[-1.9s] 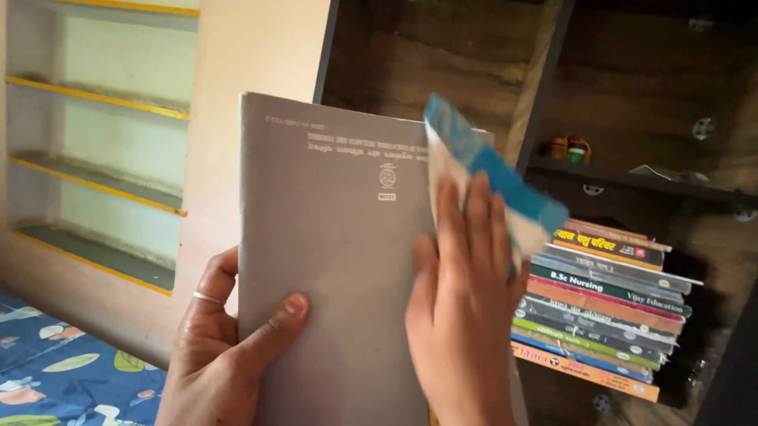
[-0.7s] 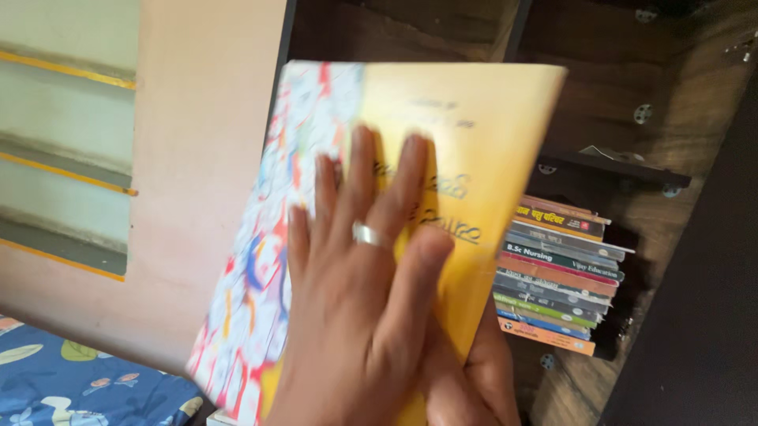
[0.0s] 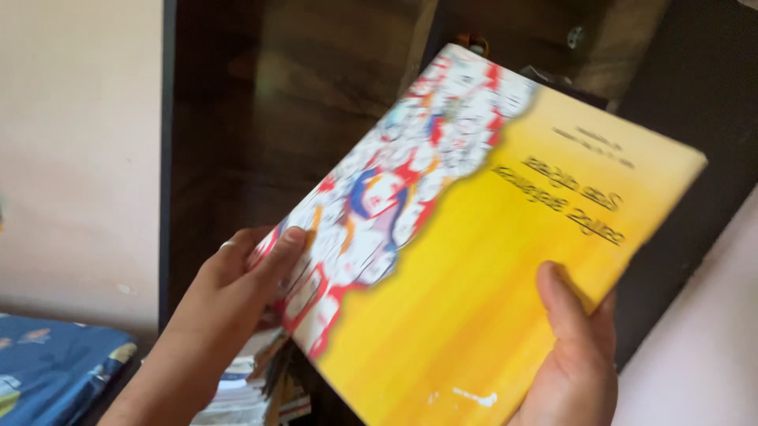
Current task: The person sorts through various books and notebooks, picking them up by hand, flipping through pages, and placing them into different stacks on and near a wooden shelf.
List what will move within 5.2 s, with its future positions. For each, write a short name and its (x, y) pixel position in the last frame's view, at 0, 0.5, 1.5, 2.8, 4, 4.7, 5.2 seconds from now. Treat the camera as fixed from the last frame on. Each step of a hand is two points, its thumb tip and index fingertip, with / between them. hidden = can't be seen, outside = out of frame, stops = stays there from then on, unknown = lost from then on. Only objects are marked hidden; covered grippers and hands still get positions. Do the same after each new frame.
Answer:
yellow textbook with illustrated faces and grey back: (468, 243) (481, 269) (448, 354) (381, 338) (381, 341) (388, 346) (388, 346)
blue and white cloth: hidden (607, 392) (544, 420) (424, 375) (413, 337) (314, 334) (254, 327)
left hand: (298, 228)/(287, 248) (366, 277)/(346, 223) (410, 331)/(389, 305) (405, 405)/(393, 351) (392, 420)/(389, 369) (311, 396)/(299, 346) (237, 410)/(224, 376)
right hand: (556, 261)/(564, 222) (657, 285)/(632, 253) (553, 368)/(545, 344) (439, 349)/(438, 343) (415, 347)/(418, 328) (328, 339)/(322, 336) (268, 325)/(259, 327)

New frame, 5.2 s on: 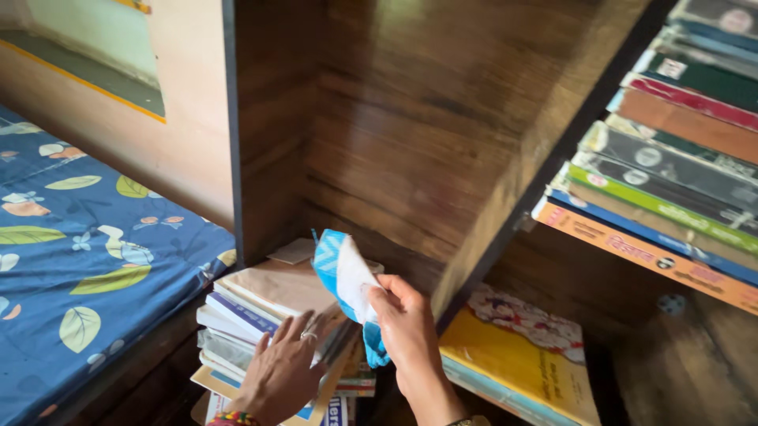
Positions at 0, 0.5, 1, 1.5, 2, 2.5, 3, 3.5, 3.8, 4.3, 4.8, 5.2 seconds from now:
blue and white cloth: (352, 284) (328, 284) (324, 289) (324, 291) (340, 304) (324, 343) (364, 297) (433, 299) (323, 273) (354, 206) (381, 94) outside
peach textbook with building picture and striped spine: (284, 288) (284, 288) (284, 288) (286, 288) (293, 293) (295, 303) (313, 306) (314, 286) (313, 251) (299, 216) (300, 173) (305, 169)
left hand: (321, 371)/(316, 324) (314, 346)/(299, 329) (325, 338)/(308, 336) (315, 343)/(307, 337) (299, 332)/(302, 334) (303, 357)/(301, 360) (272, 332)/(266, 346) (245, 301)/(265, 277) (249, 270)/(254, 224) (207, 202)/(226, 166) (181, 163)/(243, 168) (195, 160)/(247, 122)
right hand: (369, 288)/(359, 286) (339, 290)/(337, 286) (336, 296)/(332, 293) (339, 298)/(335, 294) (351, 313)/(346, 309) (320, 338)/(315, 328) (365, 327)/(353, 306) (430, 326)/(433, 281) (246, 318)/(273, 240) (347, 243)/(336, 188) (343, 132)/(357, 48) outside

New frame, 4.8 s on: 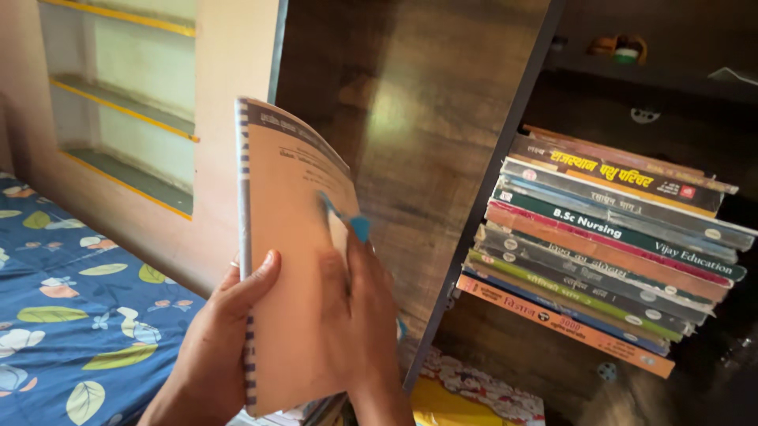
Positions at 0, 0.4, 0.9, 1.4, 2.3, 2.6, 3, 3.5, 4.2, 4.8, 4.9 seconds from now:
blue and white cloth: (346, 234) (303, 186) (320, 208) (333, 211) (410, 236) (338, 234) (308, 162) (312, 237) (289, 177) (371, 189) (395, 193)
peach textbook with building picture and striped spine: (306, 260) (309, 257) (285, 244) (267, 236) (299, 249) (294, 239) (313, 249) (286, 235) (281, 220) (285, 232) (295, 231)
left hand: (266, 257)/(284, 259) (273, 257)/(288, 238) (267, 234)/(283, 223) (255, 240)/(297, 223) (237, 252)/(229, 201) (239, 249)/(221, 199) (264, 245)/(253, 192) (240, 236)/(219, 192) (173, 196)/(282, 164) (239, 214)/(194, 182) (221, 226)/(198, 205)
right hand: (331, 249)/(339, 215) (293, 216)/(299, 167) (321, 229)/(319, 214) (304, 249)/(300, 240) (390, 263)/(381, 252) (296, 258)/(307, 209) (250, 187)/(283, 128) (271, 269)/(289, 221) (255, 231)/(281, 188) (342, 245)/(336, 203) (360, 242)/(357, 206)

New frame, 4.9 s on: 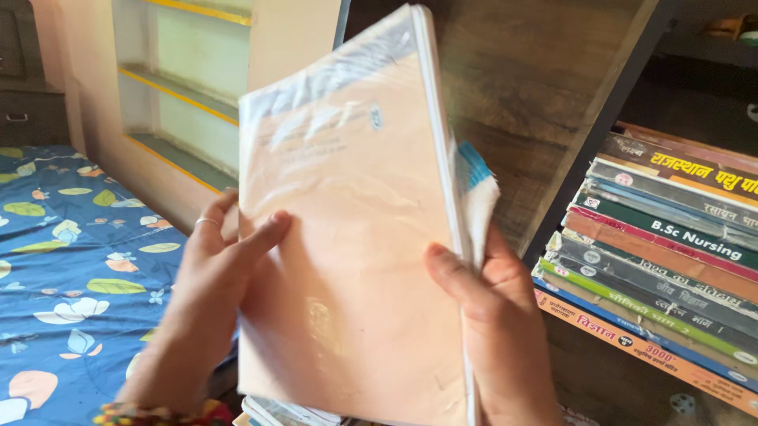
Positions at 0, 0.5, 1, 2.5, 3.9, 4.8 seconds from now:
blue and white cloth: (477, 195) (453, 235) (451, 236) (558, 368) outside outside
peach textbook with building picture and striped spine: (353, 231) (328, 256) (308, 204) (539, 251) outside outside
left hand: (275, 221)/(251, 195) (260, 233)/(236, 209) (251, 197)/(210, 165) (401, 257)/(383, 237) outside/(527, 395) outside
right hand: (433, 250)/(428, 207) (440, 267)/(443, 258) (399, 264)/(411, 216) (690, 306)/(673, 235) outside outside

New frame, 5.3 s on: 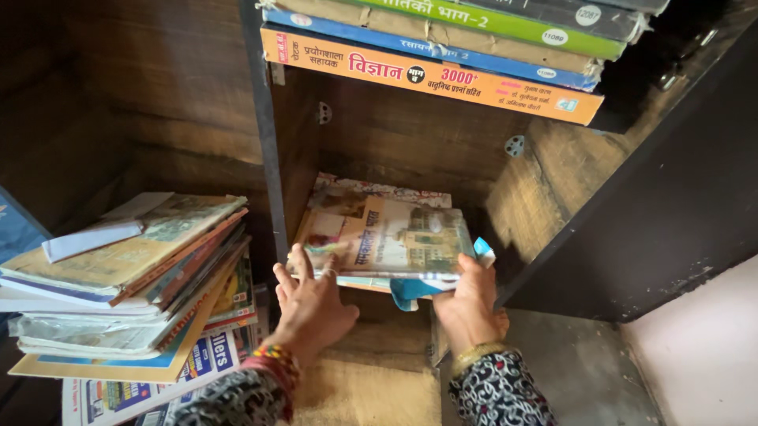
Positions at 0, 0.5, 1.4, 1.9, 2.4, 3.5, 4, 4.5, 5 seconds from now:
blue and white cloth: (426, 285) (422, 278) (353, 254) (206, 252) (77, 253) (108, 258) (113, 252) (45, 262) outside
peach textbook with building picture and striped spine: (381, 240) (375, 224) (385, 231) stops
orange geography textbook: (130, 245) (130, 245) (130, 245) (130, 245) (130, 245) (130, 245) (108, 245) (77, 239) (13, 263)
left hand: (349, 313)/(331, 255) (375, 326)/(375, 251) (334, 313)/(323, 244) (198, 325)/(160, 243) (64, 327)/outside (90, 311)/(64, 273) (76, 308)/(55, 267) (18, 254)/(34, 255) outside/(13, 267)
right hand: (462, 252)/(463, 244) (452, 237)/(442, 236) (366, 235)/(358, 215) (214, 226)/(208, 219) (89, 222)/(87, 225) (89, 293)/(101, 259) (71, 270)/(94, 273) (30, 267)/(42, 263) outside

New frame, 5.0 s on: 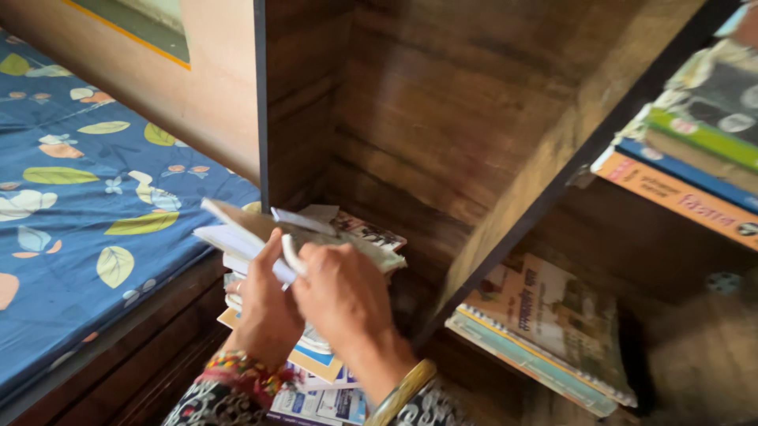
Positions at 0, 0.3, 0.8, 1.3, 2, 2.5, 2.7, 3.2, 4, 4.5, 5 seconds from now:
blue and white cloth: (293, 254) (300, 250) (330, 150) (318, 91) (405, 242) (474, 363) (533, 364) (509, 234) (473, 41) (354, 121) (329, 51)
orange geography textbook: (290, 239) (261, 234) (295, 182) (292, 151) (327, 146) (374, 150) (384, 139) (398, 230) (364, 198) (317, 79) (289, 76)
left hand: (278, 232)/(295, 244) (314, 285)/(311, 265) (296, 173)/(319, 176) (307, 148)/(333, 154) (298, 103)/(341, 124) (505, 129)/(422, 8) (442, 160)/(356, 25) (340, 182)/(325, 147) (304, 152)/(289, 82) (250, 71)/(235, 22) outside/(310, 29)
right hand: (297, 270)/(303, 269) (299, 259)/(312, 262) (338, 190)/(344, 160) (359, 186)/(333, 135) (436, 181)/(352, 199) (466, 197)/(465, 143) (532, 193)/(515, 145) (588, 209)/(567, 191) (337, 32)/outside (212, 184)/(308, 100) (340, 167)/(335, 47)

